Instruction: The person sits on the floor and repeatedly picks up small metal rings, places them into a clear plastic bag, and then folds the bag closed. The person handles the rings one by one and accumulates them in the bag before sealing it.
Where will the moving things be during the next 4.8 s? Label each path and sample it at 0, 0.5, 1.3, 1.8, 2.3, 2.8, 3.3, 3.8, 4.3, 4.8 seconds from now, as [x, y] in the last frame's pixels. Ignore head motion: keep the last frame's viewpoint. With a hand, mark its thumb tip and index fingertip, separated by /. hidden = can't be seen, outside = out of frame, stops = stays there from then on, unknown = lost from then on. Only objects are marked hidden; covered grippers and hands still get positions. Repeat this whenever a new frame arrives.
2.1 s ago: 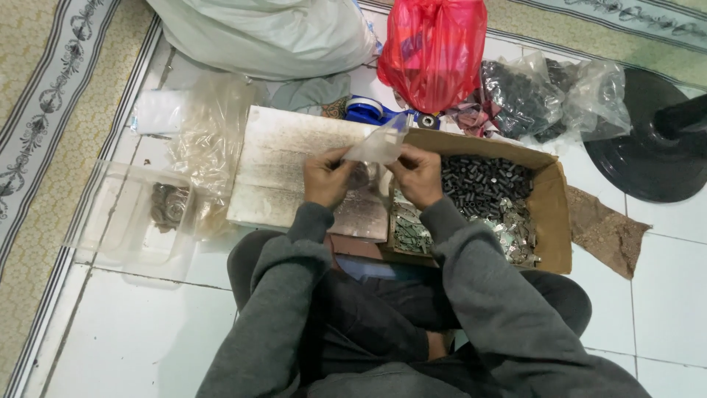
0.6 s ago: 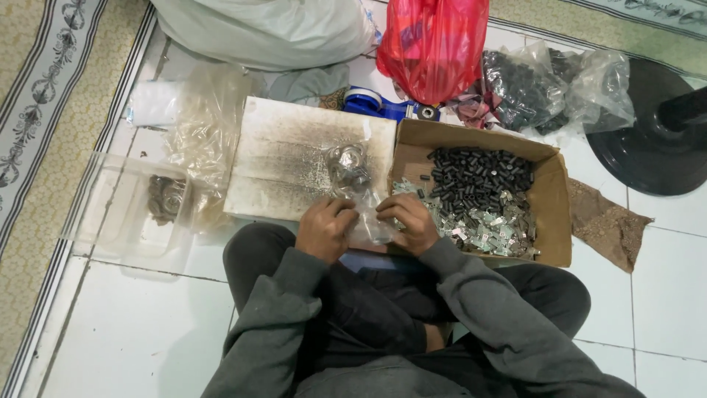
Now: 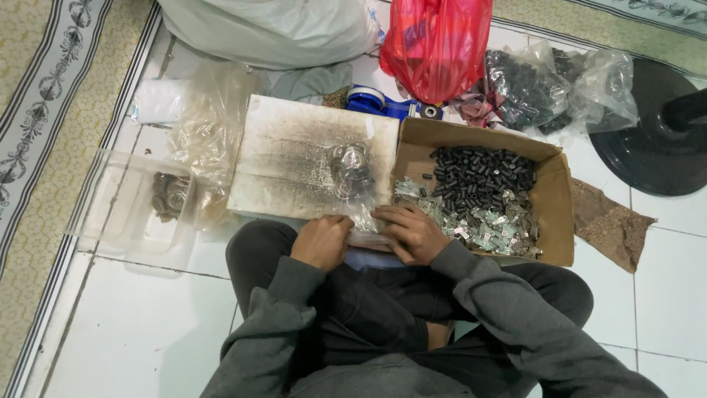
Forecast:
clear plastic bag of metal rings: [355, 186] [353, 168] [351, 155] [351, 155] [352, 152] [352, 152] [348, 148] [349, 143] [351, 145] [361, 160]
left hand: [341, 237]/[351, 227] [338, 206]/[343, 200] [334, 204]/[337, 201] [334, 199]/[341, 193] [340, 178]/[336, 180] [335, 177]/[332, 183] [332, 173]/[329, 182] [348, 183]/[348, 177] [342, 167]/[343, 172] [356, 154]/[352, 142]
right hand: [380, 237]/[379, 233] [361, 205]/[361, 197] [364, 211]/[363, 206] [373, 202]/[364, 193] [368, 175]/[376, 153] [367, 170]/[383, 150] [356, 186]/[356, 181] [362, 183]/[361, 179] [373, 169]/[367, 167] [379, 151]/[372, 142]

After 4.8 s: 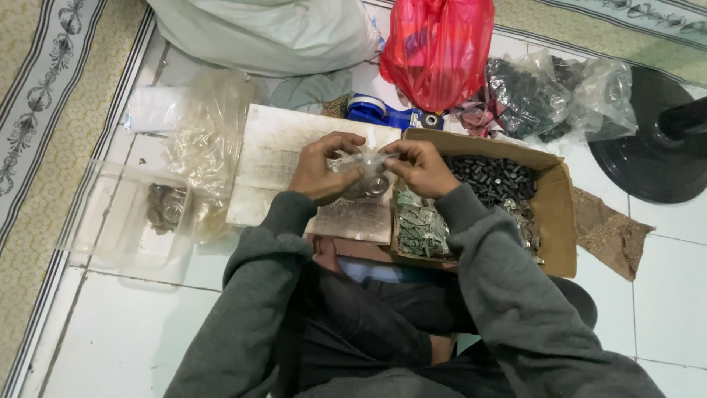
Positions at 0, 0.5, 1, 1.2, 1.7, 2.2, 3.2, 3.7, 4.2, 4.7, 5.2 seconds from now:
clear plastic bag of metal rings: [366, 174] [365, 167] [368, 162] [367, 171] [369, 177] [369, 181] [353, 183] [350, 186] stops
left hand: [361, 168]/[357, 156] [355, 139]/[349, 147] [361, 158]/[350, 144] [353, 158]/[345, 158] [358, 174]/[343, 178] [357, 171]/[345, 176] [342, 190]/[332, 191] [336, 188]/[327, 188] [341, 191]/[330, 196] [337, 187]/[326, 190] [332, 188]/[323, 191]
right hand: [383, 164]/[376, 156] [384, 147]/[382, 143] [392, 147]/[381, 149] [390, 157]/[381, 156] [383, 178]/[383, 174] [383, 183]/[386, 171] [371, 198]/[374, 192] [369, 192]/[372, 195] [371, 196]/[369, 195] [371, 192]/[373, 189] [373, 191]/[376, 190]

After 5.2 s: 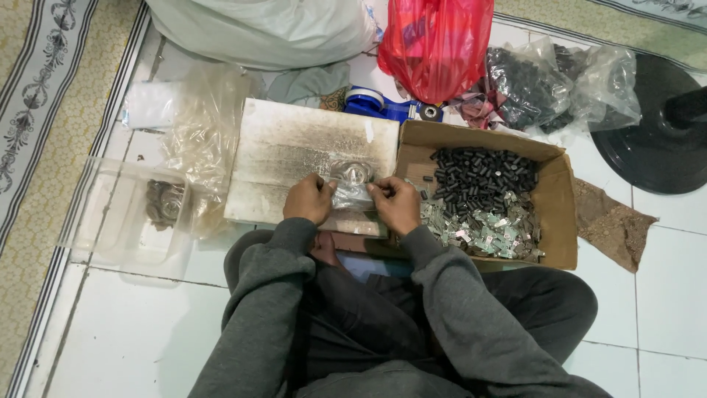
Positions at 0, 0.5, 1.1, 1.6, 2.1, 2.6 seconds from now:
clear plastic bag of metal rings: [351, 185] [350, 187] [351, 183] [351, 182] [354, 167] [355, 182]
left hand: [333, 183]/[324, 186] [343, 187]/[333, 176] [342, 181]/[339, 153] [343, 204]/[348, 162] [338, 161]/[343, 149] [340, 190]/[317, 177]
right hand: [373, 185]/[376, 184] [364, 185]/[367, 175] [356, 191]/[357, 149] [352, 202]/[350, 164] [358, 171]/[354, 153] [375, 181]/[371, 163]

